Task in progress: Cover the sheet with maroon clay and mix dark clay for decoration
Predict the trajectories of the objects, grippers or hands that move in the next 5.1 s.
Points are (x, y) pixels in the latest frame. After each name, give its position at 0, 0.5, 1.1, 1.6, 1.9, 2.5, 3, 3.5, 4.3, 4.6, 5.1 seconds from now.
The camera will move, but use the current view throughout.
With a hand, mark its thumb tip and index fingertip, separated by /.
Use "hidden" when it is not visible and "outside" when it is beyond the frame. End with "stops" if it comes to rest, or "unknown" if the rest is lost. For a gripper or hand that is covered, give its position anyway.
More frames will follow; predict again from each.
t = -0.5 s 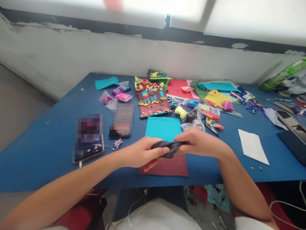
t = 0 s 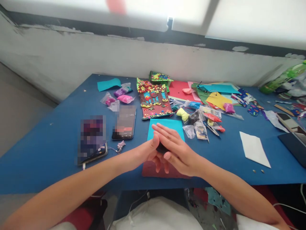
dark clay lump: (162, 148) (168, 138) (162, 135) (163, 134) (162, 136) (164, 137) (163, 133) (151, 133) (148, 142) (150, 150) (151, 146)
clear bag of red clay: (213, 117) (213, 117) (213, 117) (213, 117) (213, 117) (213, 117) (213, 117) (213, 117) (213, 117) (218, 110) (161, 133)
left hand: (164, 135)/(172, 156) (171, 134)/(159, 153) (170, 138)/(167, 143) (167, 142)/(163, 132) (168, 140)/(166, 134) (160, 134)/(156, 145) (165, 128)/(167, 132) (157, 116)/(155, 131) (160, 131)/(160, 128) (168, 138)/(165, 142) (166, 142)/(155, 150)
right hand: (165, 156)/(153, 129) (175, 130)/(175, 133) (162, 134)/(158, 124) (168, 130)/(163, 125) (166, 139)/(162, 124) (164, 138)/(165, 138) (169, 137)/(166, 116) (213, 106)/(209, 108) (213, 119)/(212, 114) (219, 110)/(217, 113) (168, 141)/(169, 152)

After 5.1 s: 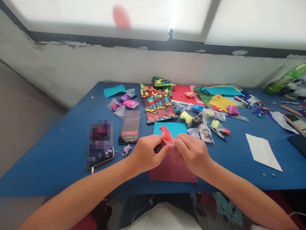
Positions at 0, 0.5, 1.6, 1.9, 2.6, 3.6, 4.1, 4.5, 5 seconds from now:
clear bag of red clay: (167, 136) (169, 134) (175, 137) (174, 135) (172, 140) (172, 143) (172, 145) (175, 142) (176, 145)
small piece of red clay: hidden hidden hidden hidden hidden hidden (179, 143) (227, 107) hidden
left hand: (172, 144)/(161, 153) (171, 149)/(165, 155) (165, 143)/(161, 157) (175, 145)/(170, 128) (167, 139)/(167, 138) (169, 142)/(168, 140) (169, 145)/(169, 145) (169, 142)/(169, 144) (170, 145)/(168, 140)
right hand: (173, 143)/(175, 154) (174, 145)/(174, 155) (179, 139)/(185, 148) (180, 133)/(181, 139) (180, 141)/(174, 140) (178, 145)/(171, 141) (178, 147)/(176, 148) (225, 105)/(218, 108) (185, 151)/(178, 145)

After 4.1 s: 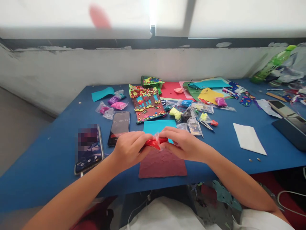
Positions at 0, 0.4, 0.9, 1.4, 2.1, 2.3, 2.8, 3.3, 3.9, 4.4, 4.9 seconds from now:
dark clay lump: (142, 149) (143, 148) (142, 148) (139, 152) (138, 145) (139, 147) (139, 147) (140, 149) (137, 158) (133, 168) (127, 168)
clear bag of red clay: (153, 142) (156, 139) (155, 141) (154, 159) (155, 150) (155, 158) (154, 153) (153, 159) (151, 156) (152, 158) (146, 161)
small piece of red clay: (163, 139) (204, 100) hidden hidden (175, 139) (172, 135) (173, 135) (168, 140) hidden hidden hidden
left hand: (153, 142)/(154, 142) (153, 139)/(152, 141) (152, 142)/(151, 137) (158, 154)/(160, 147) (159, 146)/(158, 144) (157, 145)/(153, 155) (156, 144)/(155, 152) (157, 144)/(153, 157) (157, 143)/(155, 154) (159, 153)/(154, 163) (156, 157)/(153, 166)
right hand: (162, 143)/(160, 145) (200, 98)/(197, 101) (166, 146)/(159, 142) (160, 150)/(165, 149) (164, 142)/(168, 145) (161, 140)/(163, 139) (164, 140)/(162, 139) (162, 144)/(158, 147) (161, 146)/(154, 148) (167, 141)/(158, 152) (161, 159)/(149, 149)

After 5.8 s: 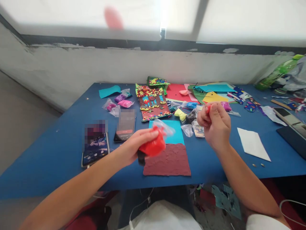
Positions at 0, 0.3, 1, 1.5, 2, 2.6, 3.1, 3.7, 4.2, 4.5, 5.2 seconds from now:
dark clay lump: (142, 157) (153, 139) (154, 140) (152, 141) (150, 158) (144, 165) hidden hidden hidden hidden (149, 146)
clear bag of red clay: (154, 142) (150, 122) (150, 122) (157, 126) (165, 143) (162, 153) (160, 155) (161, 148) (161, 153) (161, 158) (162, 158)
small piece of red clay: (208, 111) (196, 121) (169, 146) (154, 145) hidden hidden hidden hidden hidden hidden hidden
left hand: (163, 138)/(161, 147) (145, 120)/(153, 125) (145, 121)/(154, 124) (156, 125)/(161, 133) (168, 141)/(165, 149) (168, 142)/(164, 154) (167, 140)/(161, 155) (164, 138)/(157, 152) (164, 141)/(164, 154) (165, 143)/(159, 156) (164, 144)/(163, 150)
right hand: (201, 110)/(199, 121) (175, 136)/(168, 138) (168, 147)/(160, 141) (156, 153)/(146, 152) (170, 132)/(166, 126) (175, 141)/(168, 141) (177, 147)/(168, 147) (172, 139)/(168, 143) (171, 142)/(166, 143) (167, 140)/(169, 148) (164, 144)/(165, 148)

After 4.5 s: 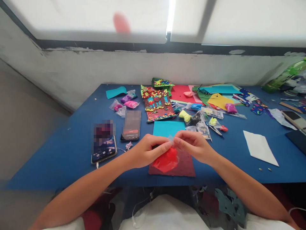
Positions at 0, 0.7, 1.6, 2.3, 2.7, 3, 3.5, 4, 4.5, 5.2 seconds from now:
dark clay lump: hidden (155, 146) (154, 143) (166, 139) (166, 148) (165, 148) (164, 147) (164, 151) (160, 143) (165, 145)
clear bag of red clay: (166, 158) (168, 158) (181, 130) (207, 114) stops
small piece of red clay: hidden hidden (155, 150) (171, 143) (171, 154) (169, 154) (167, 154) (167, 157) (157, 150) (159, 153)
left hand: (171, 144)/(165, 156) (169, 145)/(169, 151) (166, 135)/(164, 133) (173, 136)/(171, 127) (175, 140)/(171, 138) (174, 139)/(170, 138) (174, 138)/(169, 137) (176, 141)/(169, 140) (168, 132)/(167, 136) (172, 138)/(170, 138)
right hand: (173, 140)/(175, 148) (170, 144)/(171, 149) (190, 124)/(195, 131) (181, 122)/(181, 134) (175, 133)/(181, 144) (174, 136)/(175, 144) (182, 128)/(181, 143) (171, 141)/(180, 150) (184, 130)/(184, 145) (177, 139)/(172, 135)

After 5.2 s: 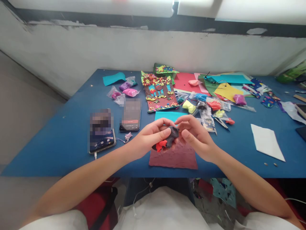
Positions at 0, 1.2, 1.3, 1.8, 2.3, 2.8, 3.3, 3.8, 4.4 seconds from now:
dark clay lump: (168, 137) (176, 127) (175, 126) (177, 121) (180, 115) (180, 119) (170, 130) (175, 124) (178, 122)
small piece of red clay: (161, 145) (170, 131) (169, 129) (171, 124) (170, 121) (171, 125) (167, 138) (172, 134) (179, 128)
left hand: (178, 130)/(175, 129) (186, 138)/(172, 140) (186, 137)/(170, 140) (179, 128)/(172, 133) (175, 123)/(169, 130) (174, 121)/(167, 134) (180, 138)/(172, 134) (176, 130)/(169, 139) (172, 121)/(169, 131)
right hand: (184, 131)/(176, 127) (172, 133)/(169, 126) (173, 132)/(169, 126) (179, 121)/(175, 116) (189, 108)/(186, 107) (192, 110)/(180, 112) (168, 131)/(161, 121) (172, 124)/(174, 126) (185, 119)/(172, 115)

